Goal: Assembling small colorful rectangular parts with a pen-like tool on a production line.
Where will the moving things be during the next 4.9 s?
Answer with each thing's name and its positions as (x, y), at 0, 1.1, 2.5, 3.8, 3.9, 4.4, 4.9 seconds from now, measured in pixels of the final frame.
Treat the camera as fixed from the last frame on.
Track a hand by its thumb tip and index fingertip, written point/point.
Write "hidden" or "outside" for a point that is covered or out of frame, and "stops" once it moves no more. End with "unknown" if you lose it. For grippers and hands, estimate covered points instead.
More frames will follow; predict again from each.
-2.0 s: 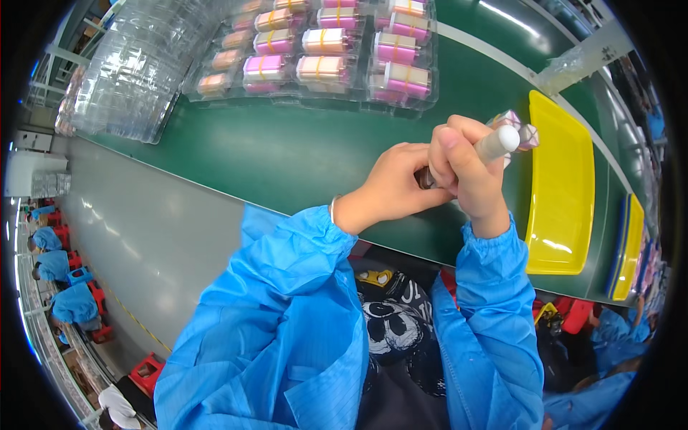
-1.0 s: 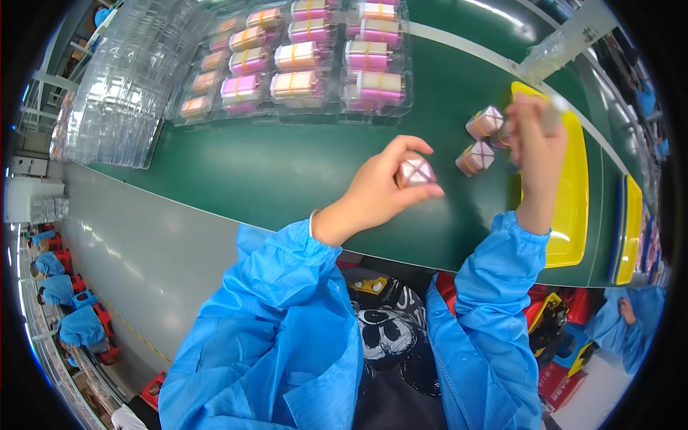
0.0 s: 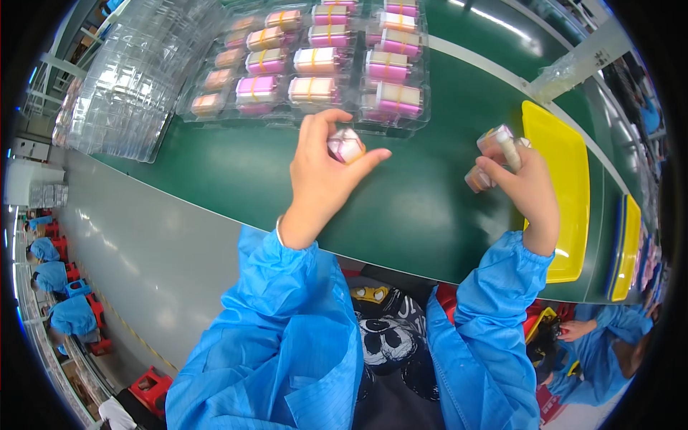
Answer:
white-handled scraper tool: (511, 153) (529, 171) (501, 170) (516, 132) (517, 130) (503, 130) (471, 140)
rubber-banded bundle of colorful parts: (480, 177) (439, 173) (436, 190) (436, 166) (430, 155) (428, 152) (420, 163)
rubber-banded bundle of colorful parts: (493, 141) (493, 141) (493, 141) (492, 143) (488, 143) (485, 138) (457, 153)
left hand: (377, 150)/(343, 124) (460, 201)/(455, 167) (457, 214)/(451, 193) (443, 157)/(448, 149) (435, 150)/(445, 148) (416, 135)/(439, 137) (424, 156)/(421, 145)
right hand: (482, 170)/(488, 157) (566, 145)/(525, 140) (461, 150)/(458, 190) (492, 137)/(501, 125) (490, 134)/(497, 121) (483, 135)/(492, 118) (448, 153)/(458, 131)

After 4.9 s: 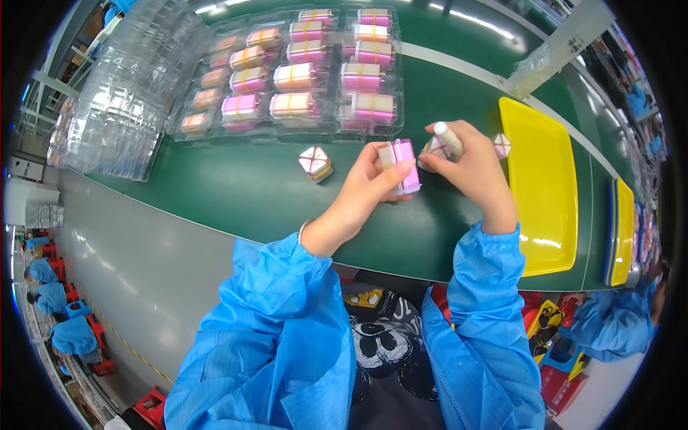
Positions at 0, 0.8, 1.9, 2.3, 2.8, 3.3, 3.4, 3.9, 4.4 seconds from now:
white-handled scraper tool: (449, 141) (462, 129) (493, 129) (499, 175) (476, 178) (486, 187) (482, 186) (473, 190) (522, 131)
rubber-banded bundle of colorful parts: (399, 167) (286, 187) (396, 189) (404, 191) (405, 193) (400, 198) (399, 197) (399, 199) (277, 190)
left hand: (402, 159)/(400, 149) (241, 168)/(287, 156) (390, 203)/(381, 172) (398, 208)/(392, 174) (402, 212)/(396, 177) (410, 215)/(402, 184) (411, 216)/(402, 185) (413, 215)/(401, 187) (299, 192)/(276, 169)
right hand: (427, 155)/(436, 133) (438, 128)/(443, 121) (462, 115)/(459, 113) (477, 162)/(452, 161) (442, 173)/(439, 190) (474, 172)/(462, 192) (462, 171)/(454, 192) (427, 173)/(434, 200) (486, 125)/(485, 127)

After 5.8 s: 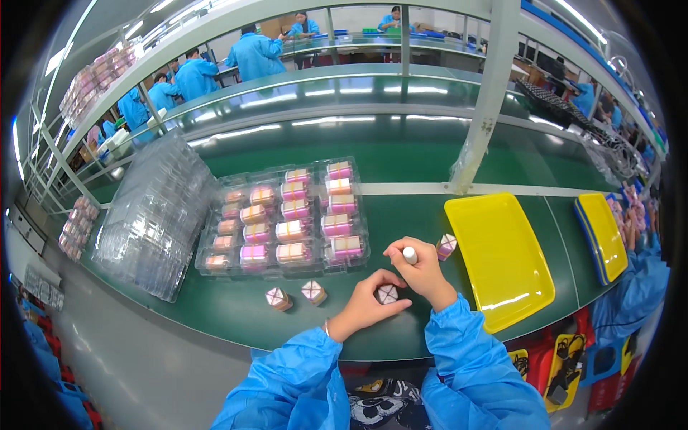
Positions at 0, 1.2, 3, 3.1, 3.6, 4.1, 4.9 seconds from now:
white-handled scraper tool: (410, 256) (427, 249) (433, 254) (434, 254) (426, 265) (420, 268) (420, 270)
right hand: (391, 253)/(390, 253) (405, 241)/(400, 244) (422, 236)/(413, 250) (429, 230)/(420, 243) (415, 248)/(405, 264) (395, 263)/(398, 280) (391, 264)/(404, 286)

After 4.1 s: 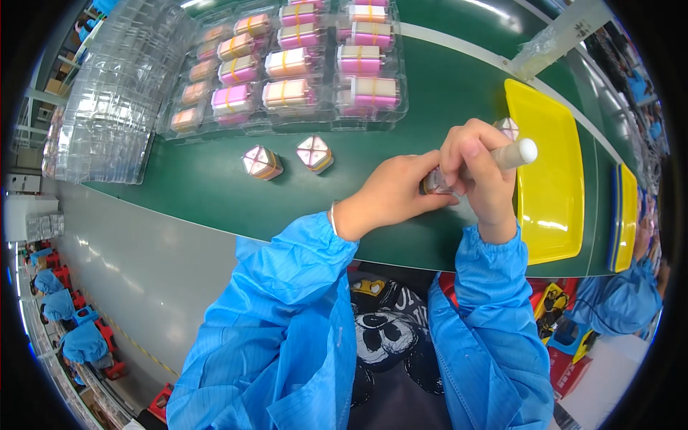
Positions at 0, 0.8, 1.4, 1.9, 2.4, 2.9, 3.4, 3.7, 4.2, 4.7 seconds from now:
white-handled scraper tool: (497, 159) (490, 161) (529, 117) (495, 127) (518, 129) (489, 177) (489, 184) (526, 173) (470, 136) (477, 148)
rubber-banded bundle of colorful parts: (436, 182) (427, 181) (410, 156) (423, 152) (396, 154) (407, 193) (410, 194) (402, 193) (371, 159) (366, 146)
rubber-banded bundle of colorful parts: (506, 130) (506, 130) (499, 133) (458, 142) (440, 156) (440, 156) (440, 156) (440, 156) (441, 155) (428, 178)
left hand: (449, 203)/(447, 171) (447, 198)/(447, 173) (383, 112)/(430, 135) (422, 146)/(417, 129) (391, 133)/(403, 126) (415, 212)/(407, 178) (417, 211)/(409, 179) (403, 189)/(408, 166) (370, 156)/(364, 128) (396, 194)/(370, 145)
right hand: (461, 138)/(454, 165) (449, 137)/(457, 174) (508, 109)/(515, 117) (462, 142)/(468, 126) (482, 107)/(475, 109) (492, 147)/(458, 165) (455, 162)/(443, 194) (559, 142)/(533, 171) (440, 153)/(448, 139) (441, 160)/(440, 136)

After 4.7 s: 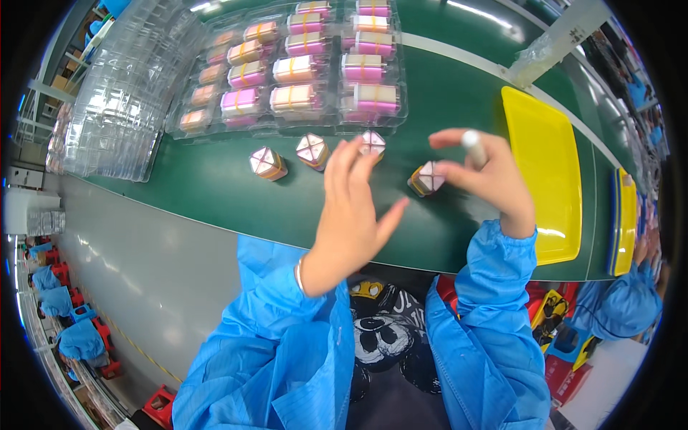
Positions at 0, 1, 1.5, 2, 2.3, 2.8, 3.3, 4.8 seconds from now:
white-handled scraper tool: (474, 152) (499, 178) (493, 181) (494, 181) (493, 180) (492, 182) (490, 178) (454, 152)
rubber-banded bundle of colorful parts: (427, 178) (438, 196) (436, 194) (438, 195) (435, 197) (432, 200) (431, 198) (357, 154)
left hand: (397, 196)/(372, 147) (447, 213)/(451, 190) (445, 214)/(450, 193) (443, 216)/(452, 193) (443, 217)/(448, 195) (448, 213)/(449, 192) (448, 213)/(447, 194) (346, 170)/(343, 141)
right hand: (440, 163)/(439, 140) (474, 170)/(468, 194) (470, 176)/(464, 196) (473, 176)/(471, 198) (463, 175)/(466, 200) (457, 179)/(461, 202) (453, 173)/(460, 199) (424, 167)/(417, 140)

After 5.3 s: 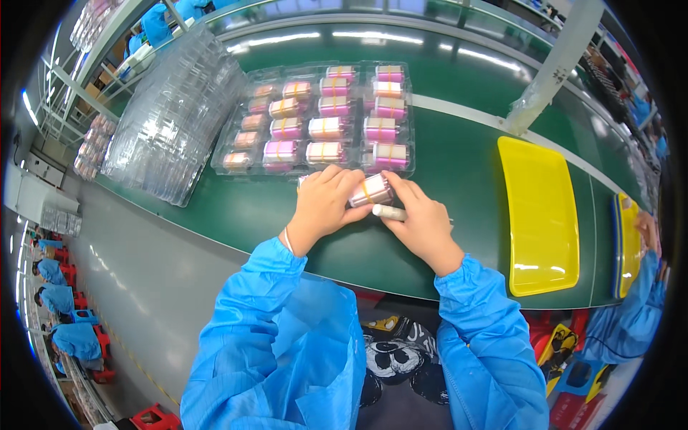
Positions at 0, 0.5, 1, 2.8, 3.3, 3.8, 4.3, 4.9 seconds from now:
white-handled scraper tool: (396, 214) (405, 217) (412, 215) (415, 207) (409, 220) (399, 232) (400, 230) (405, 225)
rubber-banded bundle of colorful parts: (303, 182) (303, 182) (303, 182) (303, 182) (303, 182) (303, 182) (289, 190) (242, 150)
rubber-banded bundle of colorful parts: hidden (398, 198) (402, 195) (402, 195) (382, 209) (247, 131) stops
rubber-banded bundle of colorful parts: (370, 191) (294, 70) (304, 75) stops
left hand: (371, 208)/(362, 175) (302, 81)/(286, 62) (288, 71)/(280, 56) (256, 118)/(265, 97) (340, 234)/(336, 190) (245, 149)/(245, 125) (290, 205)/(282, 180) (233, 159)/(234, 144)
right hand: (380, 215)/(387, 175) (394, 218)/(402, 183) (400, 218)/(408, 183) (404, 211)/(411, 179) (388, 224)/(398, 190) (381, 234)/(382, 206) (386, 230)/(385, 211) (391, 229)/(388, 209)

